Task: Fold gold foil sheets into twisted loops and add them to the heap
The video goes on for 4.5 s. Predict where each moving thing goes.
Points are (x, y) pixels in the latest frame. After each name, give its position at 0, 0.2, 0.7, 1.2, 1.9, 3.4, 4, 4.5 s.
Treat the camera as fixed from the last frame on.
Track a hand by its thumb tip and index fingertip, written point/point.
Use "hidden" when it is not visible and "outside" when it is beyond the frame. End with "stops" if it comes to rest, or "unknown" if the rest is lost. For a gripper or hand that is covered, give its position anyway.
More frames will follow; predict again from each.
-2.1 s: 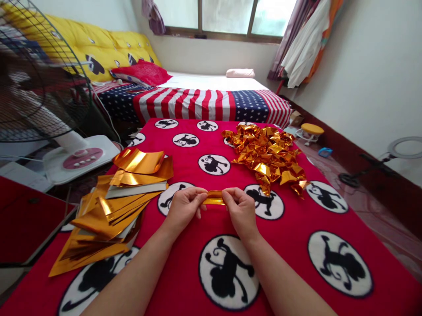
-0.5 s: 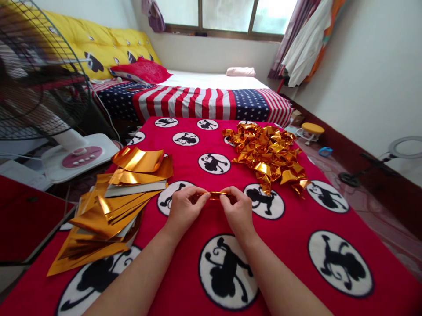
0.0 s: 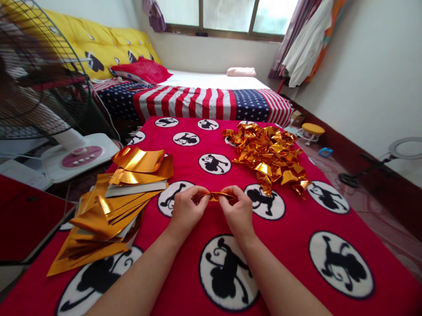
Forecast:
left hand: (209, 196)/(209, 195) (208, 198)/(211, 196) (205, 196)/(210, 193) (206, 196)/(208, 190) (205, 199)/(206, 197) (210, 187)/(205, 201) stops
right hand: (221, 195)/(221, 195) (214, 194)/(222, 193) (218, 195)/(221, 194) (217, 199)/(218, 198) (219, 199)/(219, 195) (228, 187)/(224, 196) (232, 188)/(230, 202) (229, 189)/(226, 199)

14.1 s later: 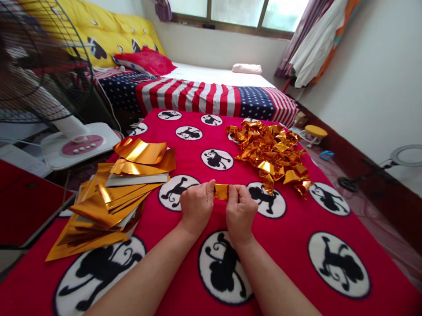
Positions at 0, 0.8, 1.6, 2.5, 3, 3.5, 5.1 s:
folded gold foil piece: (221, 191) (222, 190) (221, 187) (242, 134) hidden hidden hidden
gold foil sheet with white back: (142, 151) (142, 151) (142, 151) (142, 151) (142, 151) (142, 151) (212, 176)
left hand: (212, 181)/(209, 194) (213, 182)/(207, 196) (201, 177)/(200, 192) (198, 175)/(200, 191) (199, 176)/(201, 191) (200, 176)/(201, 182) (198, 169)/(193, 170)
right hand: (233, 187)/(229, 193) (234, 185)/(230, 193) (236, 183)/(235, 188) (243, 131)/(243, 134) (243, 138)/(247, 137) (219, 183)/(216, 182) (220, 185)/(235, 161)

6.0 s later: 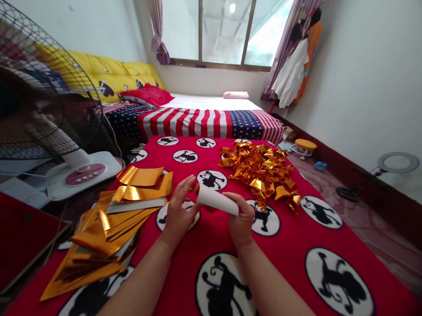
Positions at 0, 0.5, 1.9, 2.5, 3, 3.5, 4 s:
gold foil sheet with white back: (215, 200) (216, 201) (199, 198) (208, 196) stops
left hand: (200, 202)/(195, 178) (189, 190)/(204, 192) (203, 202)/(199, 198) (206, 211)/(203, 188) (204, 202)/(205, 207) (209, 209)/(207, 206) (209, 210)/(206, 210)
right hand: (227, 203)/(223, 195) (228, 202)/(226, 195) (210, 204)/(210, 200) (215, 200)/(215, 198) (211, 203)/(210, 201) (210, 204)/(216, 204) (210, 205)/(212, 206)

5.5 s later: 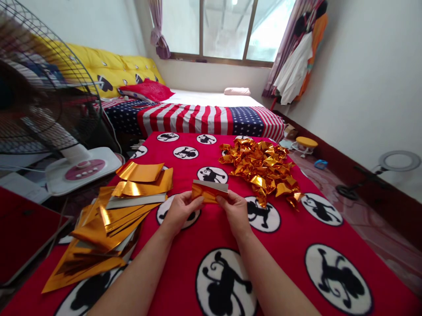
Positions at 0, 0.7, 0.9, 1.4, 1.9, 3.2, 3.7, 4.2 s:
gold foil sheet with white back: (210, 191) (211, 200) (210, 201) (210, 202) (211, 202) (209, 207) (211, 208) (214, 208)
left hand: (207, 199)/(206, 196) (204, 197)/(203, 193) (203, 195)/(203, 197) (203, 194)/(203, 198) (203, 194)/(203, 198) (199, 202)/(197, 203) (206, 207)/(207, 205) (200, 206)/(203, 203)
right hand: (217, 197)/(215, 190) (220, 193)/(219, 196) (220, 193)/(220, 197) (223, 192)/(221, 198) (223, 192)/(222, 198) (220, 198)/(220, 204) (220, 200)/(223, 198) (183, 204)/(197, 183)

